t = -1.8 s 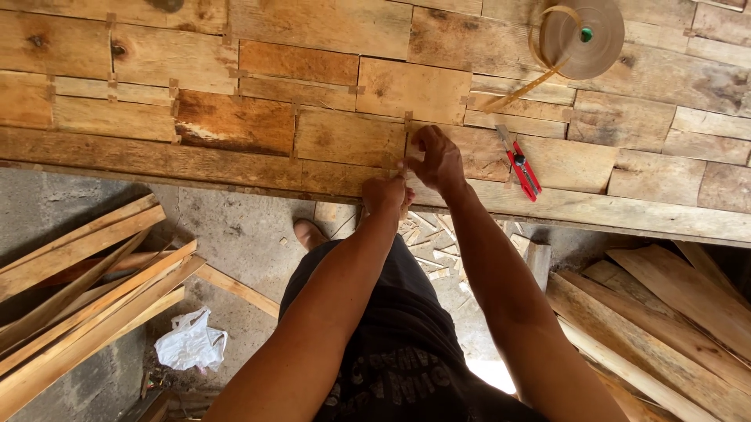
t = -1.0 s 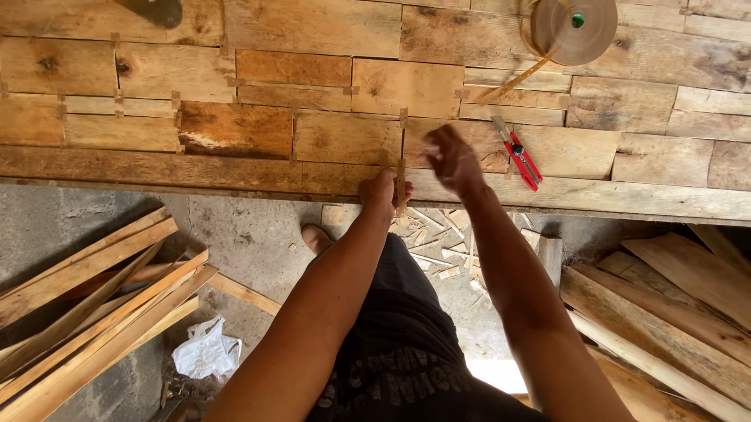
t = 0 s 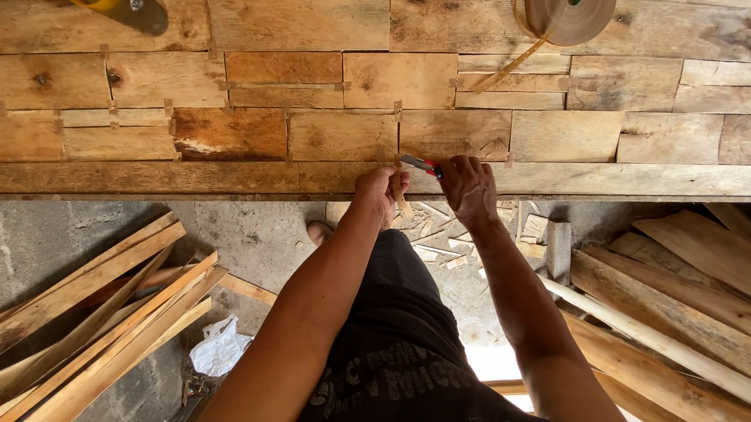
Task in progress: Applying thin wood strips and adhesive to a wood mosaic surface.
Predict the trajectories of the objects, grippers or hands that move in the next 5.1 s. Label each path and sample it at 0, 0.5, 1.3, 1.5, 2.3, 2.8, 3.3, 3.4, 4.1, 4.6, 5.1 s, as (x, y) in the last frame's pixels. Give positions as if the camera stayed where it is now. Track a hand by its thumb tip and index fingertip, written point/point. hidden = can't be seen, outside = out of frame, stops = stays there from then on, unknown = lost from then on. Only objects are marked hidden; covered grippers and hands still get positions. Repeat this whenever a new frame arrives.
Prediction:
red utility knife: (432, 169) (428, 172) (474, 144) (488, 136) (490, 171) stops
strip of brown paper tape: (399, 192) (400, 192) (385, 178) (324, 215) (275, 255) (277, 202) (213, 181) (196, 175) (137, 117) (121, 14) (128, 4)
left hand: (394, 167)/(400, 168) (394, 166)/(401, 169) (371, 163)/(378, 166) (299, 173)/(305, 178) (254, 243)/(260, 235) (276, 203)/(273, 195) (224, 185)/(226, 183) (205, 181)/(209, 181) (147, 124)/(141, 89) (131, 33)/(124, 9) (149, 29)/outside
right hand: (437, 173)/(440, 166) (432, 176)/(436, 171) (475, 156)/(475, 147) (487, 145)/(498, 130) (397, 140)/(385, 143) (309, 175)/(298, 162) (202, 178)/(186, 158) (186, 173)/(173, 153) (121, 104)/(106, 93) (119, 13)/outside (128, 3)/outside

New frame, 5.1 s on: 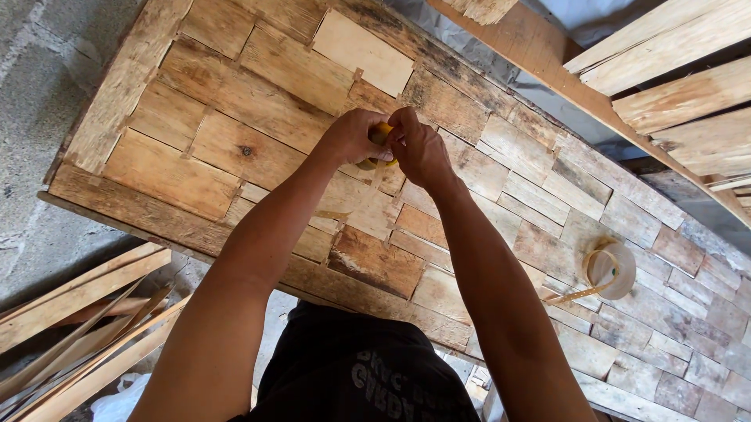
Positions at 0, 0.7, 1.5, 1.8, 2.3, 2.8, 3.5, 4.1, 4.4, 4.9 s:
strip of brown paper tape: (386, 138) (403, 126) (453, 119) (437, 188) (409, 181) (399, 157) (382, 165) (335, 212) (297, 241) (310, 248)
left hand: (389, 162)/(392, 132) (394, 160)/(388, 118) (393, 161)/(385, 120) (388, 132)/(368, 90) (406, 185)/(409, 183) (399, 155)/(404, 163) (384, 163)/(388, 172) (326, 194)/(333, 198) (285, 212)/(291, 218) (300, 223)/(305, 226)
right hand: (391, 141)/(396, 123) (438, 73)/(442, 69) (540, 72)/(550, 83) (571, 178)/(613, 177) (425, 160)/(422, 150) (424, 132)/(413, 115) (395, 147)/(406, 128) (437, 177)/(426, 159) (432, 190)/(419, 154) (430, 178)/(428, 150)

